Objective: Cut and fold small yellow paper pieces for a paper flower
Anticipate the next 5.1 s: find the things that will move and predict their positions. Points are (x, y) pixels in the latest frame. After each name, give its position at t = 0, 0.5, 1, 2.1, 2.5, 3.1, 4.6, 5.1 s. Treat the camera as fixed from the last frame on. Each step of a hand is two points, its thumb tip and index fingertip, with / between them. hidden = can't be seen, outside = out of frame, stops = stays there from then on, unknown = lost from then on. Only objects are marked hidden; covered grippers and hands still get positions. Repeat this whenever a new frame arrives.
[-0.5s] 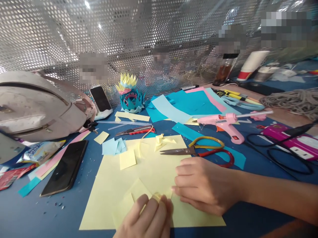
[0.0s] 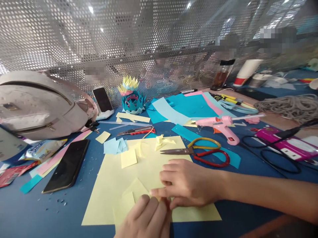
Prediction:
small folded yellow paper piece: (159, 198) (169, 194) (169, 185) stops
left hand: (165, 207)/(169, 204) (160, 202)/(164, 203) (150, 197)/(168, 193) (161, 198)/(171, 192) (159, 199)/(171, 193) (160, 198)/(171, 193) (163, 199)/(169, 196) (164, 199)/(170, 199)
right hand: (169, 211)/(153, 193) (175, 202)/(171, 186) (170, 178)/(174, 182) (169, 189)/(168, 182) (168, 184)/(168, 184) (166, 185)/(170, 185) (169, 181)/(172, 183) (175, 181)/(179, 186)

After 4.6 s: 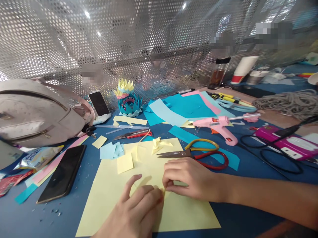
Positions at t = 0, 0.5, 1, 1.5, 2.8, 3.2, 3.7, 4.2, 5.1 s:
small yellow paper square: hidden hidden hidden hidden (142, 211) (138, 205) (144, 183) (154, 185) (152, 187)
left hand: (157, 207)/(164, 203) (158, 207)/(166, 206) (161, 217)/(169, 205) (155, 213)/(163, 210) (141, 158)/(145, 160) (134, 201)/(132, 190) (142, 171)/(142, 163) (144, 179)/(149, 166) (141, 173)/(148, 178)
right hand: (164, 187)/(168, 189) (170, 186)/(176, 192) (172, 197)/(175, 194) (173, 201)/(168, 196) (190, 216)/(182, 208) (190, 223)/(186, 214) (169, 185)/(171, 188) (154, 178)/(152, 171) (156, 173)/(150, 177)

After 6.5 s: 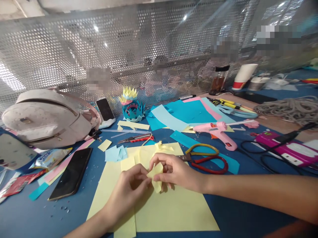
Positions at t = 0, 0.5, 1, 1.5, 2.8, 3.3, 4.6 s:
small yellow paper square: (156, 177) (150, 175) (155, 177) (151, 176) stops
left hand: (154, 176)/(149, 184) (152, 170)/(146, 177) (160, 185)/(152, 180) (155, 176)/(153, 177) (151, 174)/(156, 169) (149, 172)/(152, 166) (152, 178)/(154, 179)
right hand: (150, 179)/(151, 169) (150, 179)/(157, 176) (152, 181)/(156, 171) (149, 180)/(156, 173) (149, 179)/(152, 183) (153, 189)/(157, 181) (152, 177)/(156, 175)

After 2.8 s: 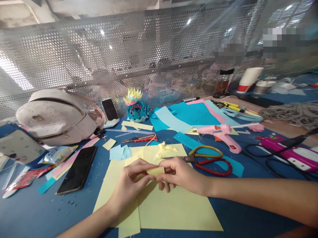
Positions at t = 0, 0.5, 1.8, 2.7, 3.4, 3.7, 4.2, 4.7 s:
small yellow paper square: (156, 172) (157, 172) (156, 174) (162, 176) (158, 174) (158, 175) (158, 176) (158, 178)
left hand: (155, 173)/(161, 168) (153, 171)/(157, 165) (156, 177)/(158, 178) (157, 177)/(156, 189) (154, 172)/(149, 189) (155, 173)/(149, 189) (156, 175)/(157, 191) (157, 174)/(151, 193)
right hand: (153, 178)/(157, 182) (157, 188)/(161, 180) (156, 175)/(160, 174) (158, 186)/(156, 177) (157, 176)/(161, 174) (157, 177)/(160, 175) (156, 177)/(160, 176) (156, 180)/(160, 179)

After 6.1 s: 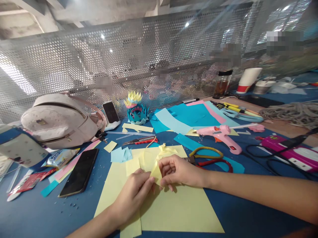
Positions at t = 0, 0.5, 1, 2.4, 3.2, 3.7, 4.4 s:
small yellow paper square: (157, 174) (156, 174) (157, 175) (154, 172) (154, 172) (152, 168) (158, 180)
left hand: (155, 173)/(151, 194) (159, 178)/(163, 189) (157, 177)/(149, 192) (155, 171)/(149, 194) (154, 170)/(148, 192) (150, 165)/(145, 187) (158, 176)/(153, 198)
right hand: (160, 190)/(158, 180) (159, 190)/(159, 181) (160, 194)/(161, 182) (157, 182)/(159, 173) (157, 186)/(159, 175) (155, 174)/(159, 179) (156, 183)/(161, 179)

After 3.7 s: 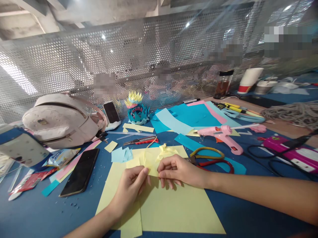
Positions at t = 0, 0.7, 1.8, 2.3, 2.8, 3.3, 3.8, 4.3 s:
small yellow paper square: (153, 169) (159, 180) (160, 176) (160, 178) (161, 181) (160, 182) (160, 180) (157, 176)
left hand: (150, 165)/(145, 187) (159, 176)/(154, 198) (159, 182)/(155, 203) (161, 181)/(155, 203) (159, 179)/(150, 202) (158, 179)/(149, 202) (159, 177)/(150, 202) (150, 171)/(153, 161)
right hand: (155, 175)/(160, 179) (157, 184)/(162, 179) (158, 185)/(164, 174) (157, 185)/(160, 176) (156, 180)/(164, 178) (156, 171)/(163, 176) (158, 165)/(160, 168) (157, 172)/(160, 177)

